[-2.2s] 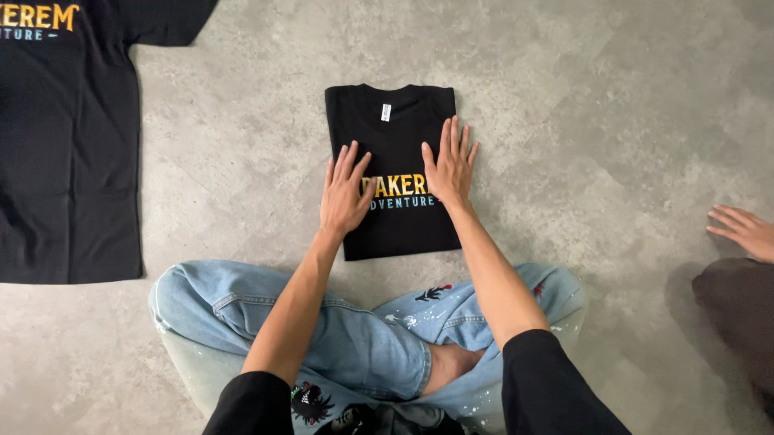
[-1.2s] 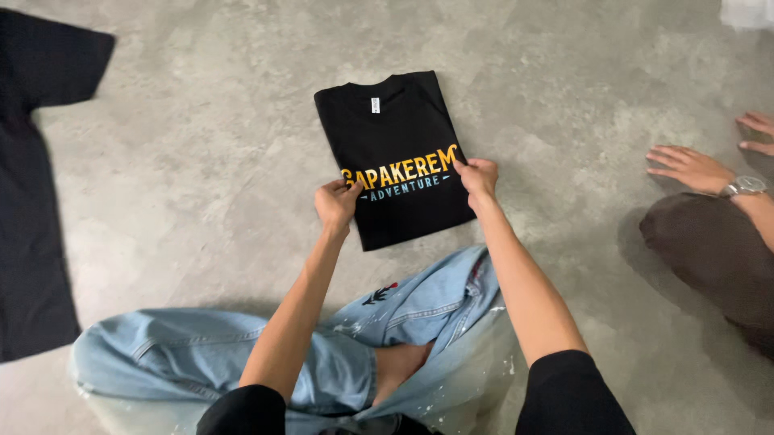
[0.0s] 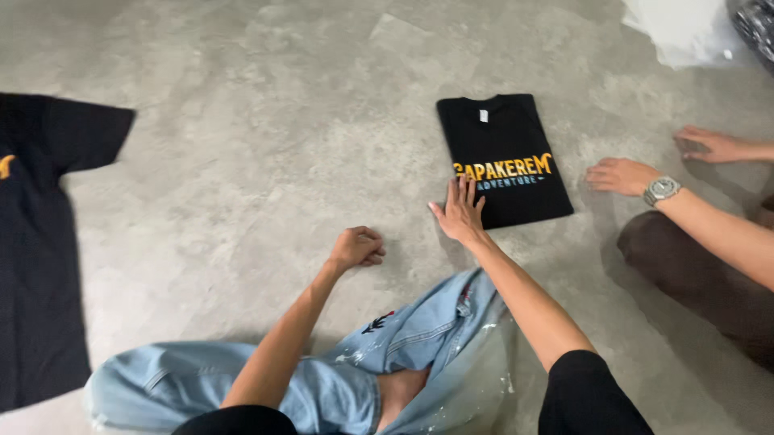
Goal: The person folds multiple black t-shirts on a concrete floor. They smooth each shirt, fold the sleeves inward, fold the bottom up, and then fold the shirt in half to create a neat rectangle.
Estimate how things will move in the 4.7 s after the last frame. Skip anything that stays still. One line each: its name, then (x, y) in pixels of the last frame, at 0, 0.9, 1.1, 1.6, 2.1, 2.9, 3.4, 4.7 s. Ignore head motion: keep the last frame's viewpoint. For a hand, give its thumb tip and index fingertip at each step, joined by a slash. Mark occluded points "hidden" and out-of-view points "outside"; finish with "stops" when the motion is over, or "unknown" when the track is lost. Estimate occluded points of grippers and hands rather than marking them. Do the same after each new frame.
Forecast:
black printed t-shirt: (503, 160) (567, 134) stops
black printed t-shirt: (34, 236) outside outside outside outside (277, 138) (351, 155) (326, 189)
left hand: (382, 243)/(381, 240) (78, 362)/(60, 354) (79, 362)/(66, 355) (80, 362)/(68, 355) (64, 361)/(60, 363) (217, 229)/(214, 229) (263, 252)/(255, 234) (216, 246)/(191, 226)
right hand: (431, 200)/(452, 180) (240, 209)/(241, 190) (208, 190)/(209, 173) (135, 169)/(123, 145) (136, 146)/(127, 143) (432, 179)/(429, 174) (483, 236)/(485, 225) (476, 180)/(480, 169)

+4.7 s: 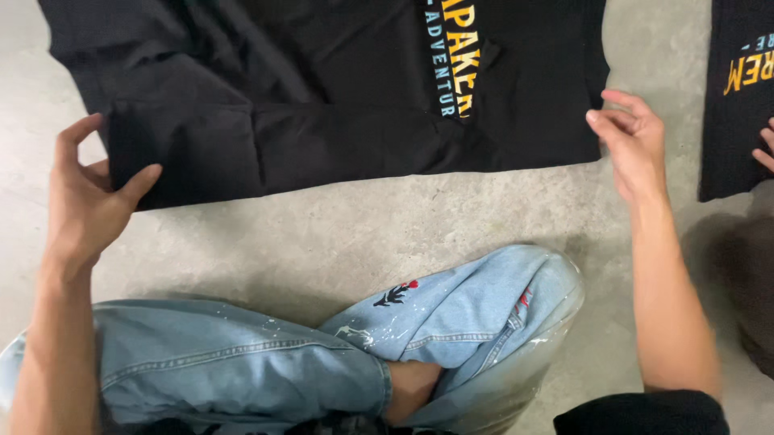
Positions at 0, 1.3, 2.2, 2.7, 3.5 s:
black printed t-shirt: (345, 85) (304, 73) (260, 27) (251, 60) outside
left hand: (154, 169)/(100, 124) outside outside (58, 242)/(47, 209) outside

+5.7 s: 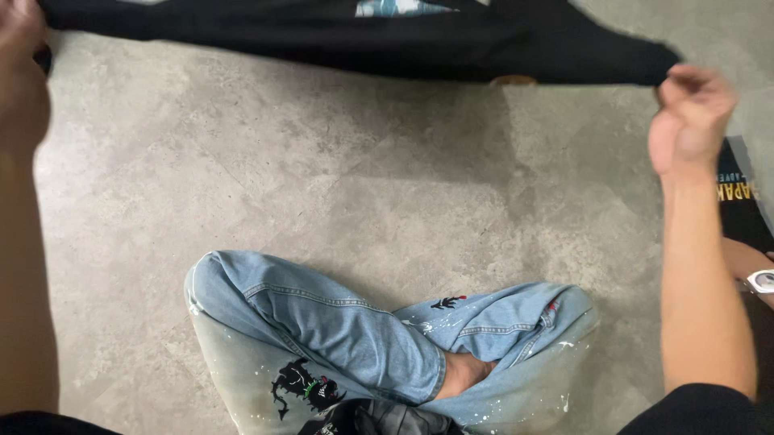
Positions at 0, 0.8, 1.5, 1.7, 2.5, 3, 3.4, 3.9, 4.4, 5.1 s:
black printed t-shirt: (363, 34) (364, 143) (368, 152) (369, 153) (370, 163) (368, 174) (361, 155) (359, 150) stops
left hand: outside/(15, 33) (219, 216)/(210, 198) (220, 210)/(203, 176) (227, 207)/(204, 181) (229, 175)/(216, 184) (230, 74)/(222, 71) (217, 52)/(202, 45) (265, 213)/(269, 170) (233, 211)/(225, 210) (215, 212)/(204, 179)
right hand: (662, 86)/(679, 71) (528, 207)/(534, 206) (527, 214)/(533, 222) (523, 217)/(529, 221) (500, 196)/(516, 200) (494, 67)/(508, 68) (498, 48)/(502, 42) (484, 206)/(498, 177) (492, 180)/(497, 184) (532, 210)/(532, 210)

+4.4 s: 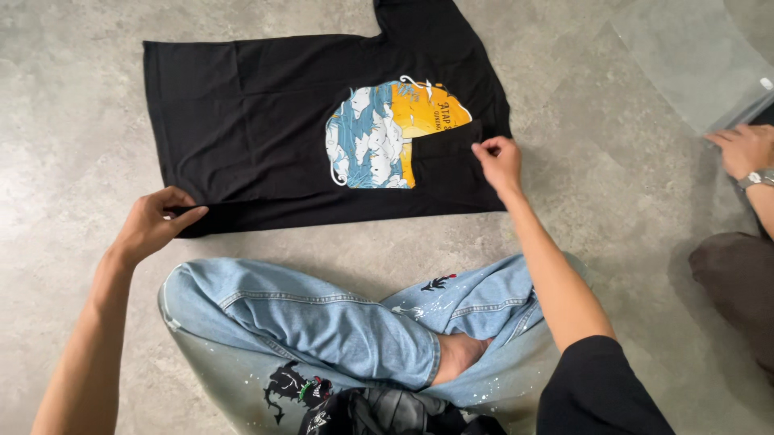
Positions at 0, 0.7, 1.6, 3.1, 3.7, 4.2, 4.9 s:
black printed t-shirt: (333, 130) (332, 128) (332, 131) (338, 128) (334, 127) (339, 139) (339, 148)
left hand: (203, 211)/(195, 212) (184, 215)/(166, 182) (173, 185)/(162, 168) (200, 194)/(191, 194) (188, 213)/(157, 196) (192, 215)/(162, 199) (204, 88)/(182, 63)
right hand: (474, 145)/(480, 148) (519, 171)/(519, 172) (518, 168)/(521, 169) (511, 162)/(518, 167) (502, 179)/(513, 183) (512, 183)/(529, 179) (446, 44)/(446, 38)

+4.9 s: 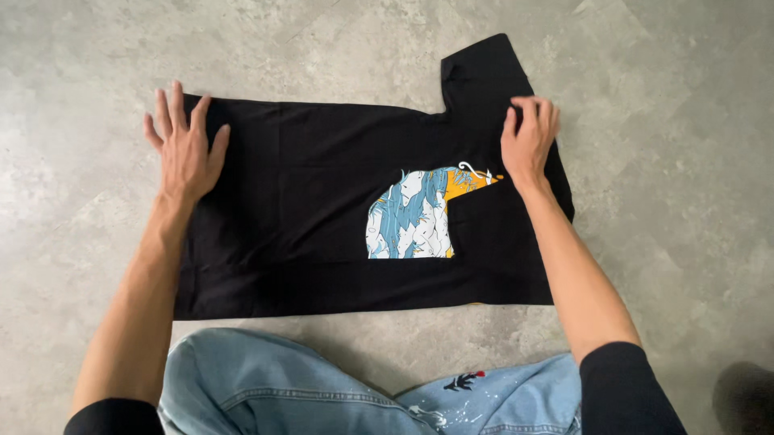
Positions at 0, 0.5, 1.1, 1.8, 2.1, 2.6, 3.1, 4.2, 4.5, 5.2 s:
black printed t-shirt: (375, 208) (375, 208) (370, 205) (385, 231) (379, 230) (380, 238) (379, 235) stops
left hand: (228, 129)/(208, 98) (296, 108)/(288, 84) (194, 128)/(189, 122) (178, 229)/(184, 203) (191, 227)/(195, 192) (190, 199)/(184, 179) (195, 213)/(187, 190) (178, 161)/(158, 161) (331, 205)/(338, 192) (460, 245)/(460, 238)
right hand: (510, 110)/(511, 104) (446, 73)/(432, 47) (525, 74)/(526, 70) (527, 266)/(519, 240) (501, 264)/(493, 239) (511, 261)/(512, 251) (501, 281)/(497, 264) (533, 192)/(556, 169) (541, 237)/(537, 215) (531, 248)/(530, 242)

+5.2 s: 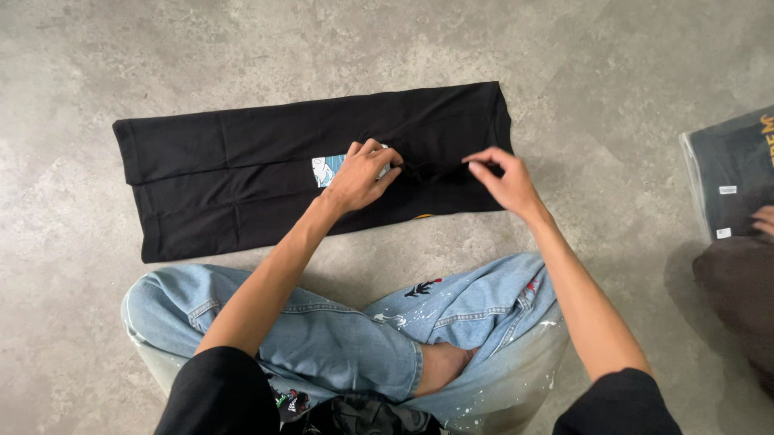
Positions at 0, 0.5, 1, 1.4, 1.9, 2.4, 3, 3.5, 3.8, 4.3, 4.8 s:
black printed t-shirt: (321, 169) (320, 175) (319, 170) (319, 170) (319, 170) (319, 170) (324, 168) (310, 170) (357, 147) (405, 157) (398, 159)
left hand: (399, 173)/(399, 166) (411, 163)/(398, 128) (414, 172)/(431, 146) (424, 178)/(419, 139) (204, 172)/(179, 130) (146, 197)/(90, 185) (157, 233)/(138, 248) (164, 211)/(115, 186) (375, 197)/(357, 153) (493, 205)/(500, 172) (485, 221)/(500, 200)
right hand: (467, 167)/(466, 161) (466, 149)/(475, 128) (469, 149)/(459, 131) (425, 157)/(442, 125) (379, 172)/(367, 140) (284, 125)/(279, 110) (145, 141)/(140, 129) (195, 110)/(159, 119) (364, 77)/(346, 63) (487, 98)/(488, 88) (489, 104)/(498, 88)

